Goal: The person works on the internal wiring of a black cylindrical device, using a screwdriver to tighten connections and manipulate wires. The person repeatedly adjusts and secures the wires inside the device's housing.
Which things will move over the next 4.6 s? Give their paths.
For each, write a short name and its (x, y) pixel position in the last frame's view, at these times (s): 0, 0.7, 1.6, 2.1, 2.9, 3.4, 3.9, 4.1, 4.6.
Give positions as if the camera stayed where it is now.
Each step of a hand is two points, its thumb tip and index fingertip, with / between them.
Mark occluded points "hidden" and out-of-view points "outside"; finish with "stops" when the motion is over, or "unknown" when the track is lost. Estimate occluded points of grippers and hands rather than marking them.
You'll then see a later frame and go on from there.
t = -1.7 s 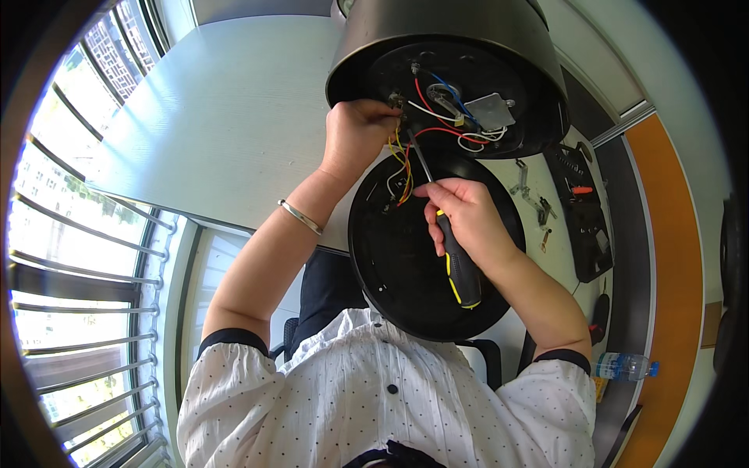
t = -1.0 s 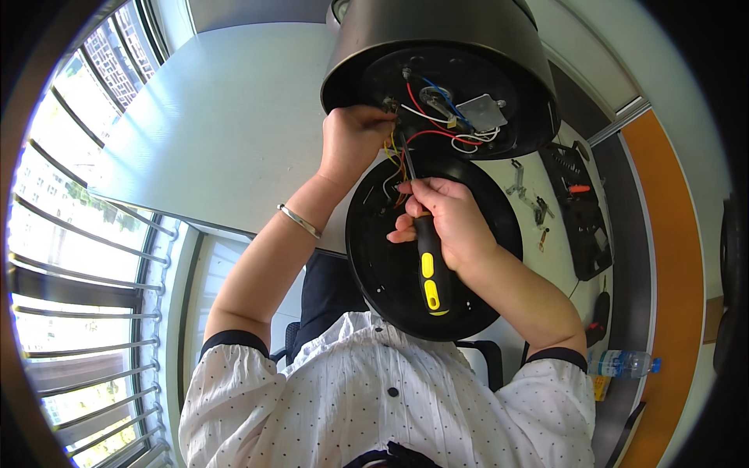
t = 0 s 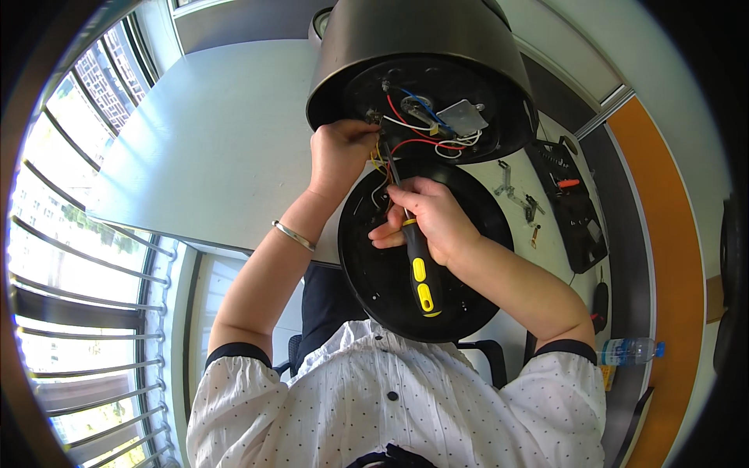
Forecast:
black and yellow screwdriver: (411, 227) (407, 227) (329, 196) (396, 289) (467, 278) (472, 241) (434, 225) stops
bundle of yellow, red and white wires: (382, 171) (372, 167) (337, 163) (320, 161) (327, 174) (381, 174) stops
left hand: (373, 135)/(374, 129) (365, 140)/(368, 134) (314, 125)/(314, 114) (326, 125)/(327, 115) (318, 127)/(319, 118) (368, 138)/(370, 129) stops
right hand: (393, 183)/(387, 198) (394, 176)/(373, 198) (326, 149)/(314, 161) (403, 235)/(379, 248) (464, 308)/(479, 261) (470, 265)/(473, 227) (436, 249)/(433, 211) stops

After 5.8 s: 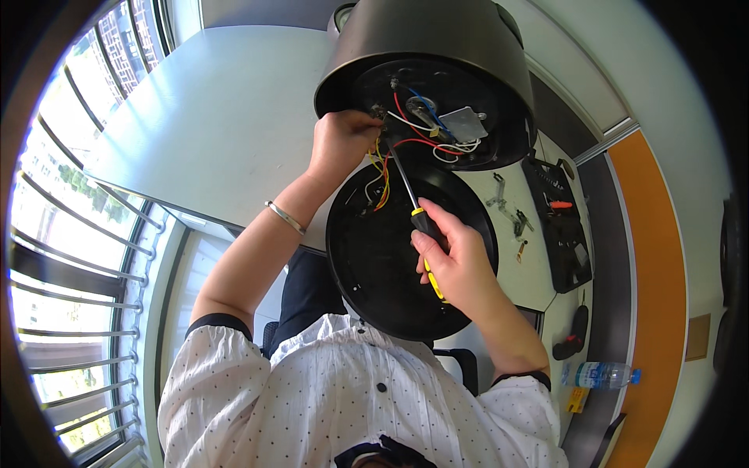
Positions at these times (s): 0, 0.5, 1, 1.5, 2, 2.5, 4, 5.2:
black and yellow screwdriver: (419, 216) (414, 208) (414, 213) (413, 219) (414, 211) (418, 216) (434, 245) (435, 250)
right hand: (414, 238)/(417, 209) (427, 214)/(411, 199) unknown

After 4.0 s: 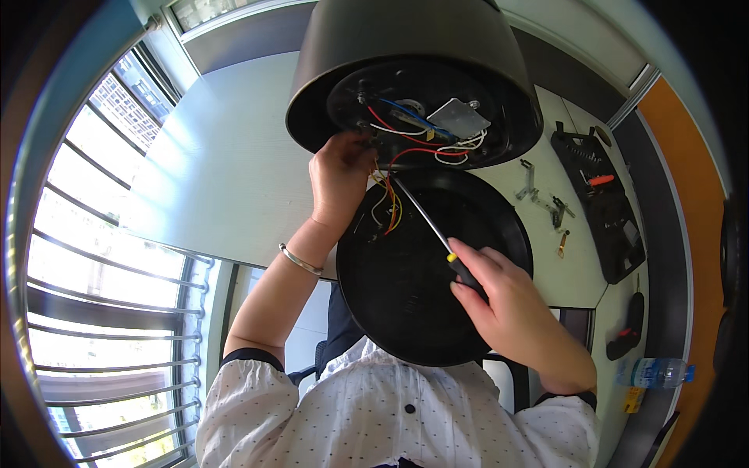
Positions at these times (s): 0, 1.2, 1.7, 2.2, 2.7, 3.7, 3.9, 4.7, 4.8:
left hand: (369, 153)/(362, 139) (369, 153)/(357, 141) (371, 153)/(357, 143) (373, 152)/(366, 140) (371, 151)/(373, 141) (376, 148)/(371, 138) (379, 149)/(374, 136) (378, 145)/(381, 135) (379, 144)/(382, 135)
right hand: (460, 288)/(456, 247) (386, 173)/(379, 175) (382, 150)/(373, 163) (383, 148)/(375, 158) (388, 151)/(379, 160) (390, 145)/(385, 140) (390, 142)/(384, 136) (394, 141)/(392, 134) (393, 140)/(391, 134)

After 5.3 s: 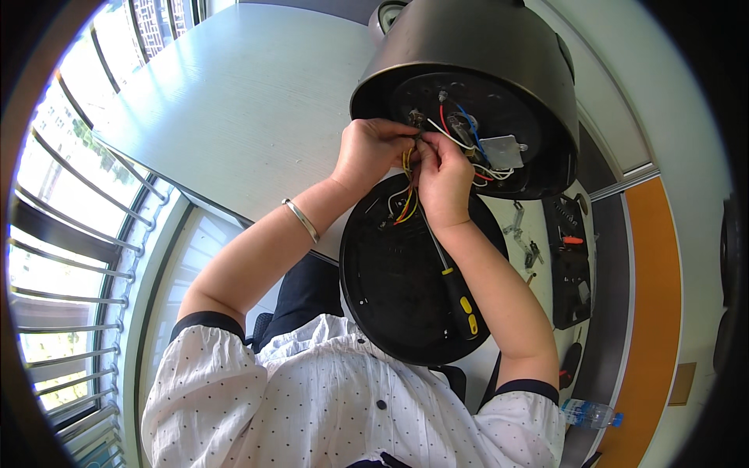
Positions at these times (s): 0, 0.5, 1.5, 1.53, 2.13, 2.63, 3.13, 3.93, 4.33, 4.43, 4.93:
black and yellow screwdriver: (448, 275) (448, 275) (452, 271) (453, 271) (494, 301) (468, 262) (444, 239) (443, 242) (442, 239) (442, 237) (436, 236)
right hand: (422, 144)/(420, 140) (421, 148)/(421, 141) (454, 299)/(465, 276) (456, 298)/(466, 276) (495, 333)/(509, 301) (468, 294)/(477, 266) (444, 266)/(453, 236) (438, 265)/(448, 238) (434, 260)/(446, 235) (435, 259)/(446, 234) (435, 256)/(433, 233)

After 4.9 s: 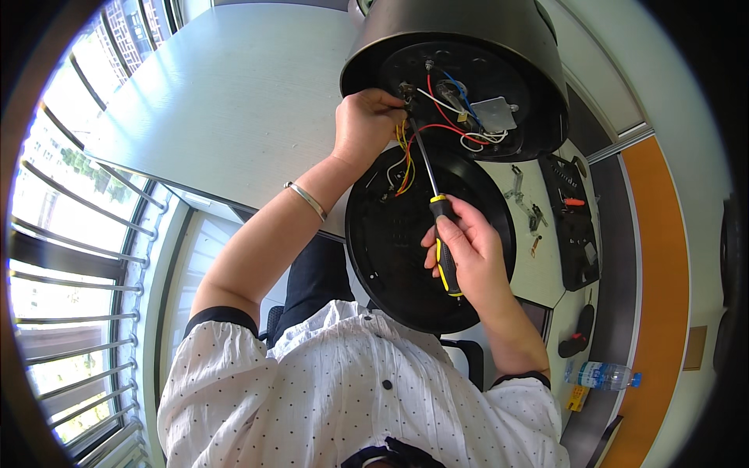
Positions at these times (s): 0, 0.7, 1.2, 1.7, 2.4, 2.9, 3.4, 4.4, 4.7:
black and yellow screwdriver: (439, 204) (439, 194) (442, 193) (443, 192) (449, 192) (451, 194) (461, 212) (464, 246) (466, 248)
right hand: (440, 222)/(435, 202) (455, 208)/(436, 197) (450, 201)/(436, 198) (439, 195)/(430, 196) (452, 192)/(434, 186) (453, 193)/(437, 186) (459, 218)/(447, 200) (459, 265)/(460, 246) (456, 269)/(463, 254)

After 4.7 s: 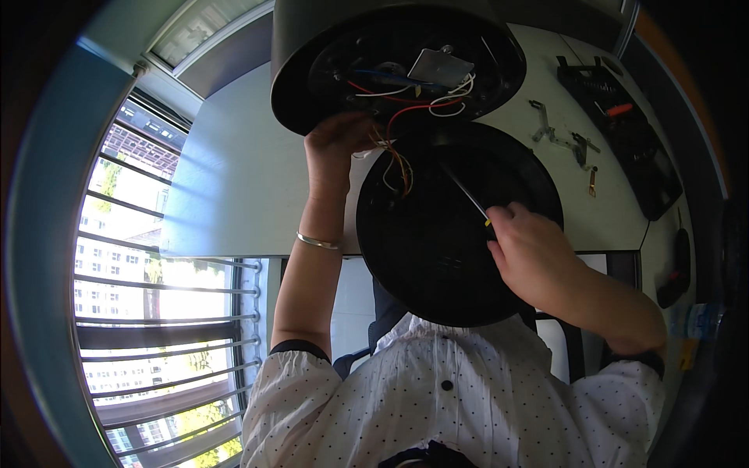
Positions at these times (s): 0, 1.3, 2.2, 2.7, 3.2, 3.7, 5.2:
left hand: (365, 122)/(365, 112) (365, 128)/(366, 122) (363, 130)/(363, 129) (369, 128)/(366, 121) (368, 128)/(365, 124) (377, 133)/(372, 129) (389, 134)/(385, 121)
right hand: (497, 245)/(498, 226) (384, 131)/(385, 125) (382, 127)/(380, 123) (386, 129)/(383, 123) (392, 130)/(380, 124) (400, 133)/(391, 123) (399, 128)/(395, 120)

